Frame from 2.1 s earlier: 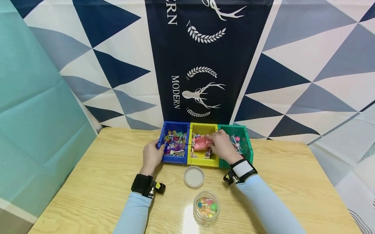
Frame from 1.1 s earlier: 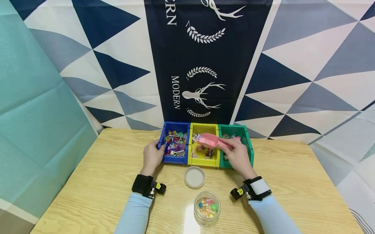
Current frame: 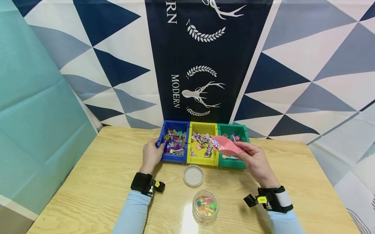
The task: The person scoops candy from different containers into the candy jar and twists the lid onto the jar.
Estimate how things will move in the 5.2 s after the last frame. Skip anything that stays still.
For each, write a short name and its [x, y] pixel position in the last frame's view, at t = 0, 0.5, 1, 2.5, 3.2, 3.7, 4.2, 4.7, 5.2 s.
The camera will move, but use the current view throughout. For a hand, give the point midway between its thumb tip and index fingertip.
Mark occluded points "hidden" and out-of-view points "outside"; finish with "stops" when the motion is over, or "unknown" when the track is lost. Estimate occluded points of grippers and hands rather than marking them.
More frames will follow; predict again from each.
pink plastic scoop: [226, 146] [227, 176] [218, 193] [217, 193] [208, 152] [201, 146] [197, 143] [197, 134] [199, 138]
scoopful of purple and pink swirl lollipops: [216, 144] [220, 180] [212, 198] [201, 207] [201, 207] hidden hidden hidden hidden
right hand: [241, 147] [243, 169] [232, 185] [230, 189] [220, 150] [212, 146] [207, 142] [204, 144] [206, 136]

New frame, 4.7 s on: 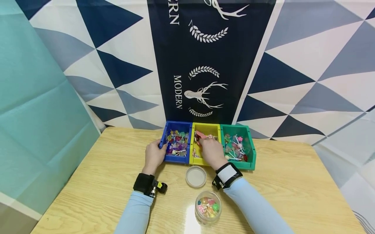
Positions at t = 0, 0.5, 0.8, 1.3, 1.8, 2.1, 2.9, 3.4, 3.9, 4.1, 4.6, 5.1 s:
pink plastic scoop: [200, 135] [202, 139] [204, 139] [214, 136] [226, 142] [230, 152] [223, 190] [220, 196] [216, 199] [214, 200] [215, 200] [220, 198]
scoopful of pink and rainbow swirl lollipops: hidden [200, 140] [201, 140] [209, 137] [218, 138] [227, 153] [223, 191] [221, 197] [216, 199] [214, 201] [206, 206] [205, 209]
right hand: [206, 145] [209, 137] [216, 134] [229, 134] [244, 141] [249, 149] [239, 179] [231, 187] [225, 192] [223, 193] [224, 194] [231, 191]

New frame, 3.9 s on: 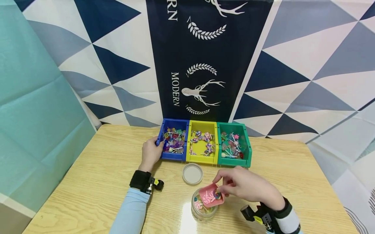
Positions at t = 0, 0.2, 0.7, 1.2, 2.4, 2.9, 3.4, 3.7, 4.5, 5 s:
pink plastic scoop: [212, 196] [211, 196] [212, 196] [217, 194] [195, 147] [177, 136] [176, 137] [177, 138] [178, 139] [177, 136]
scoopful of pink and rainbow swirl lollipops: [212, 196] [210, 198] [202, 203] [202, 206] hidden hidden hidden hidden hidden hidden
right hand: [221, 188] [219, 189] [221, 191] [227, 188] [207, 148] [188, 138] [184, 139] [187, 138] [187, 141] [186, 143]

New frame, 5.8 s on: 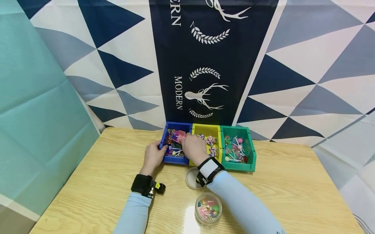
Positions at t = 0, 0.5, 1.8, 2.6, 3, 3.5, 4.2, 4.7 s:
pink plastic scoop: [179, 136] [182, 134] [213, 143] [221, 175] [221, 190] [219, 200] stops
scoopful of magenta, blue and purple candies: [177, 137] [178, 134] [212, 144] [221, 177] [221, 191] [218, 201] [208, 212] [208, 212]
right hand: [190, 140] [194, 140] [229, 155] [243, 172] [242, 183] [237, 192] [236, 196] [235, 196]

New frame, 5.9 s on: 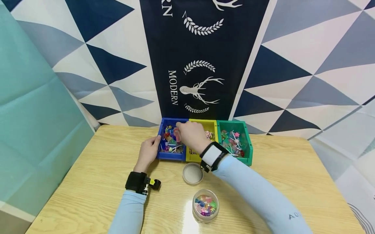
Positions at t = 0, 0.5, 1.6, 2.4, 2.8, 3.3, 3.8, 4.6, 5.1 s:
pink plastic scoop: [177, 134] [175, 134] [170, 135] [171, 135] [175, 136] [180, 131] [183, 139] [218, 177] [220, 192]
scoopful of purple and clear lollipops: hidden hidden hidden [170, 136] [175, 137] [180, 133] [183, 140] [216, 179] [219, 193]
right hand: [184, 132] [185, 130] [179, 133] [185, 133] [190, 133] [197, 130] [205, 138] [239, 173] [242, 184]

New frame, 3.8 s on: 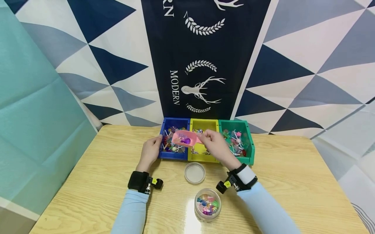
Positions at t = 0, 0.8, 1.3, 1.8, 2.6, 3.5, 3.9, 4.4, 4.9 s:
pink plastic scoop: [185, 138] [220, 176] [222, 192] [221, 195] [222, 196] [222, 185] [215, 161] [188, 137] [176, 139]
scoopful of purple and clear lollipops: [185, 140] [218, 178] [221, 193] [221, 195] [205, 204] stops
right hand: [206, 138] [241, 172] [244, 184] [239, 189] [240, 190] [241, 184] [230, 166] [201, 140] [185, 139]

